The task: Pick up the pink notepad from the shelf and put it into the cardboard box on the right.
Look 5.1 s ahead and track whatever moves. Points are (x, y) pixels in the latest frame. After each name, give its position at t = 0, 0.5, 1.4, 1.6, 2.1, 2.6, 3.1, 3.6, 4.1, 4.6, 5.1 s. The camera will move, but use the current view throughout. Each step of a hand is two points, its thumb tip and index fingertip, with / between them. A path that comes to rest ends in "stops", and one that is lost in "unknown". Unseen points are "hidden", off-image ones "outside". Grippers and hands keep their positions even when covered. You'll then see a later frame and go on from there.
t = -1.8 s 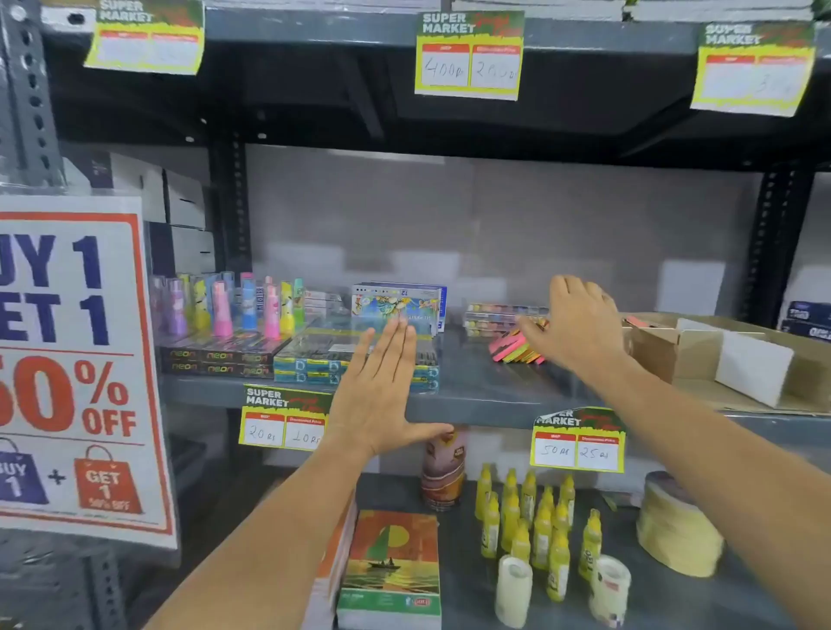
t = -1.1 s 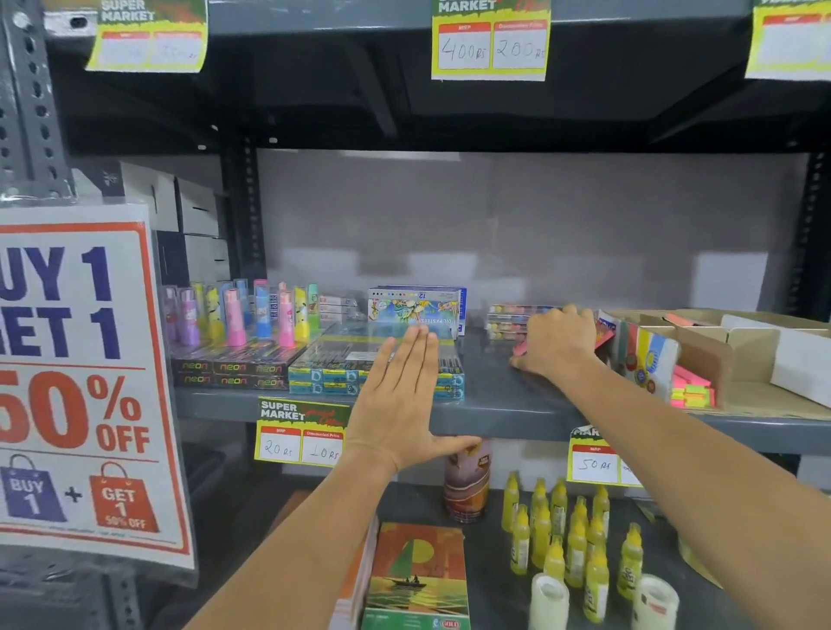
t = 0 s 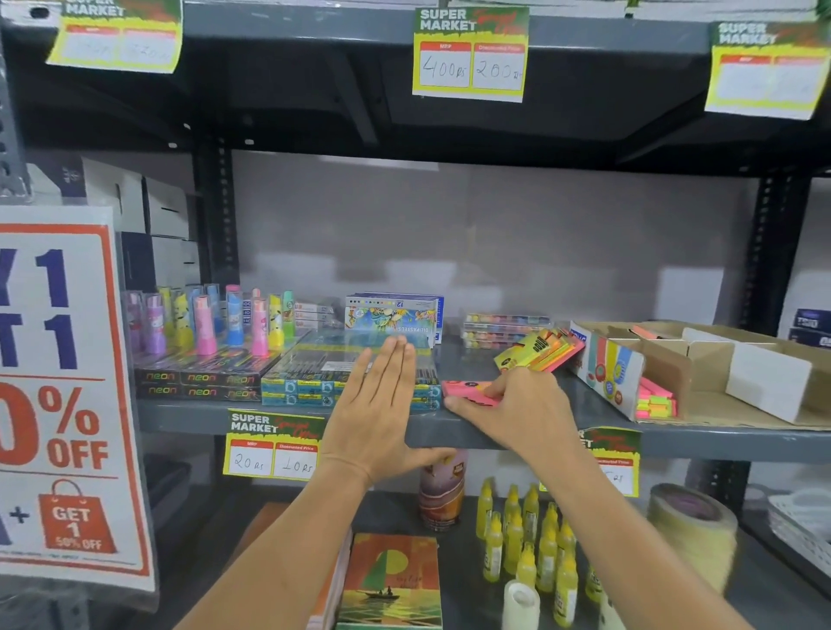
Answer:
yellow notepad: (522, 352) (522, 352) (501, 357) (497, 357) (525, 345) (552, 392) (538, 393) stops
orange notepad: (552, 349) (552, 349) (552, 349) (552, 349) (552, 349) (552, 349) (552, 349) (515, 355) (508, 356) (458, 338) (448, 366)
right hand: (445, 391)/(486, 404) (472, 361)/(506, 359) (502, 362)/(522, 347) (493, 368)/(515, 346) (507, 351)/(556, 355) (526, 393)/(574, 404) (523, 361)/(562, 361) (496, 362)/(530, 339) (504, 360)/(525, 342) (442, 338)/(480, 344) (441, 356)/(475, 349)

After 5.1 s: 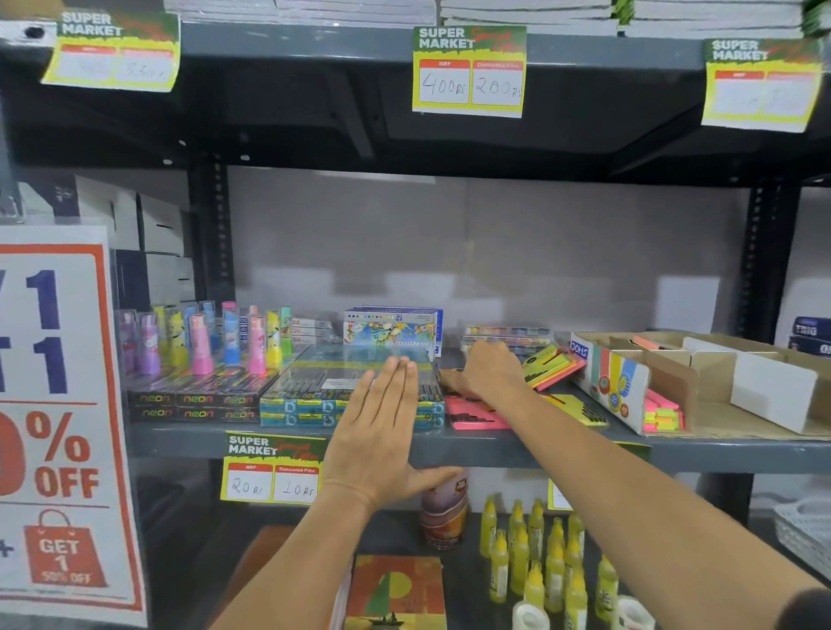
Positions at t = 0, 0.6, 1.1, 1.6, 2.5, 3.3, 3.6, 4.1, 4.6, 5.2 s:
orange notepad: (451, 382) (467, 379) stops
yellow notepad: (543, 362) hidden hidden (520, 337) (544, 400) (553, 401) stops
orange notepad: hidden hidden hidden (530, 377) (530, 377) (514, 373) (509, 372) (484, 364) (455, 355) (450, 372)
right hand: (443, 370)/(477, 363) (513, 374)/(541, 347) (507, 376)/(538, 353) (499, 343)/(543, 338) (516, 394)/(564, 395) (500, 364)/(538, 351) (503, 374)/(532, 364) (504, 362)/(528, 358) (447, 355)/(475, 359) (438, 369)/(474, 373)

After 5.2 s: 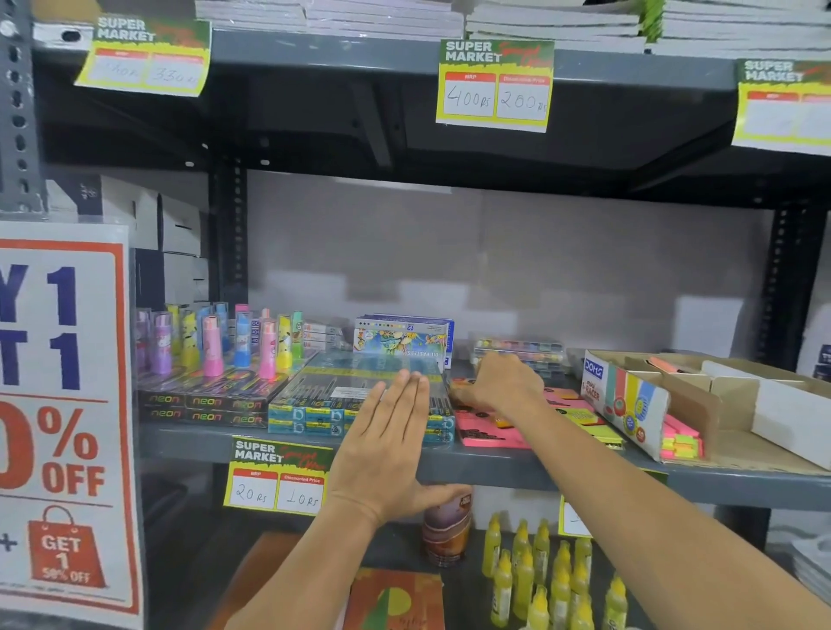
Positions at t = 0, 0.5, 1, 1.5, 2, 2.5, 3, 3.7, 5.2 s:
pink notepad: (488, 431) (488, 431) (488, 431) (488, 431) (488, 431) (488, 431) (480, 425) (478, 422) (556, 408)
orange notepad: (461, 386) (480, 387) (480, 387) (480, 387) (480, 387) (480, 387) (480, 387) (480, 387) hidden
pink notepad: (564, 397) (533, 392) hidden hidden hidden (485, 394) (479, 416) (477, 415) hidden
right hand: (448, 382)/(485, 388) (527, 392)/(552, 387) (526, 393)/(551, 385) (525, 387)/(551, 380) (518, 387)/(550, 383) (470, 399)/(507, 402) (453, 428)/(498, 418) (457, 431)/(500, 407) (526, 426)/(547, 397)

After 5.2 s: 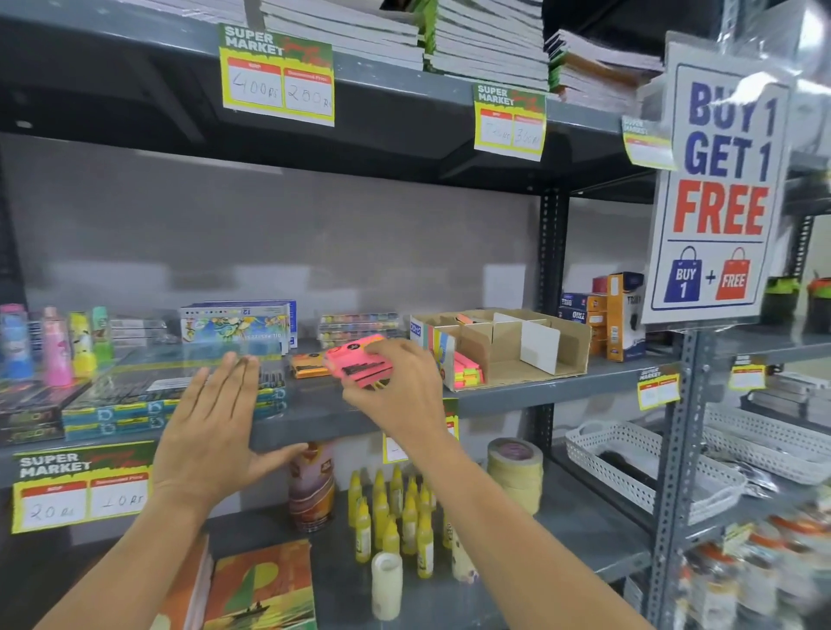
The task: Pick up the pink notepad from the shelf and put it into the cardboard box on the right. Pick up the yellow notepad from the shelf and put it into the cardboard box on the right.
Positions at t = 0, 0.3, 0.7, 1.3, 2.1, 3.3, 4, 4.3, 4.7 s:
pink notepad: (360, 361) (438, 324) (512, 325) (513, 371) stops
yellow notepad: (397, 377) (397, 377) (397, 377) (397, 377) (397, 377) (380, 376) (401, 329) (452, 309) (524, 307)
right hand: (344, 382)/(362, 355) (425, 343)/(445, 327) (498, 341)/(514, 327) (495, 376)/(509, 366) (440, 390)/(455, 393) (366, 381)/(399, 372) (388, 358)/(402, 336) (432, 332)/(451, 316) (504, 322)/(525, 311)

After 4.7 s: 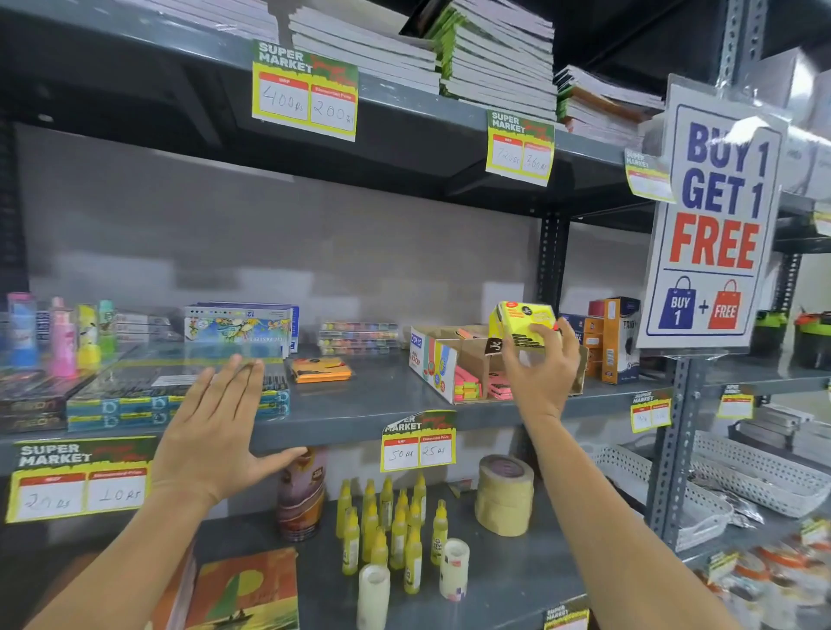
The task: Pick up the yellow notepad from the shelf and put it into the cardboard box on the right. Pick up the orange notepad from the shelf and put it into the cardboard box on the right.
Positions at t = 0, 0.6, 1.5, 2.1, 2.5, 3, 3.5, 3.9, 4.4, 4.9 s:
yellow notepad: (525, 325) (508, 375) stops
right hand: (505, 339)/(525, 329) (496, 378)/(508, 373) (490, 416)/(516, 386) (493, 386)/(527, 368) (491, 383)/(522, 367) (427, 399)/(446, 388) (292, 388)/(344, 371) (285, 372)/(331, 366) (293, 371)/(327, 362) (322, 392)/(337, 374)

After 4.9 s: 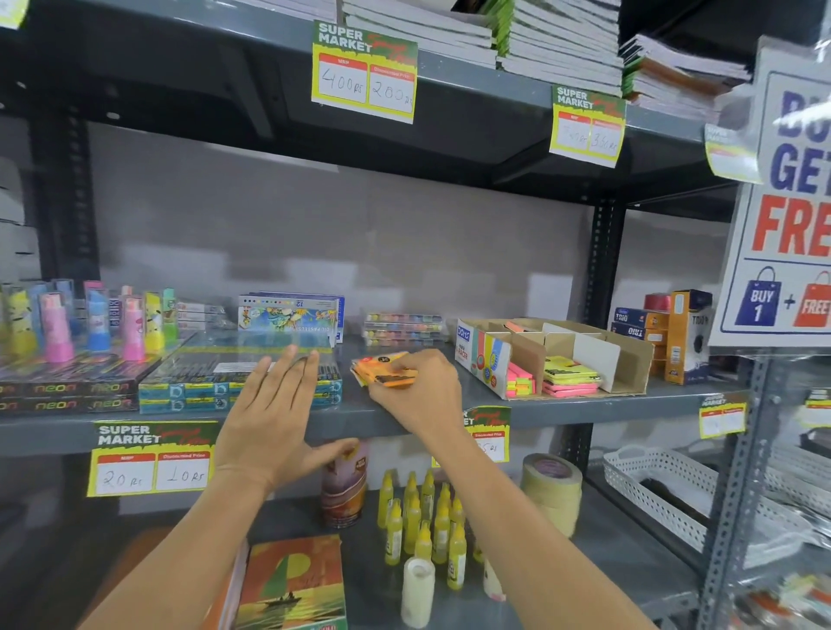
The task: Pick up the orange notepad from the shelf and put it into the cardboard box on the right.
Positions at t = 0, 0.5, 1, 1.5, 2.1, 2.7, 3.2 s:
orange notepad: (383, 370) (480, 313) (560, 328) (566, 366) stops
right hand: (374, 384)/(388, 365) (469, 333)/(485, 323) (545, 338)/(560, 331) (550, 368)/(565, 361) (543, 397)/(585, 361) (534, 395)/(568, 361) (536, 417)/(564, 382)

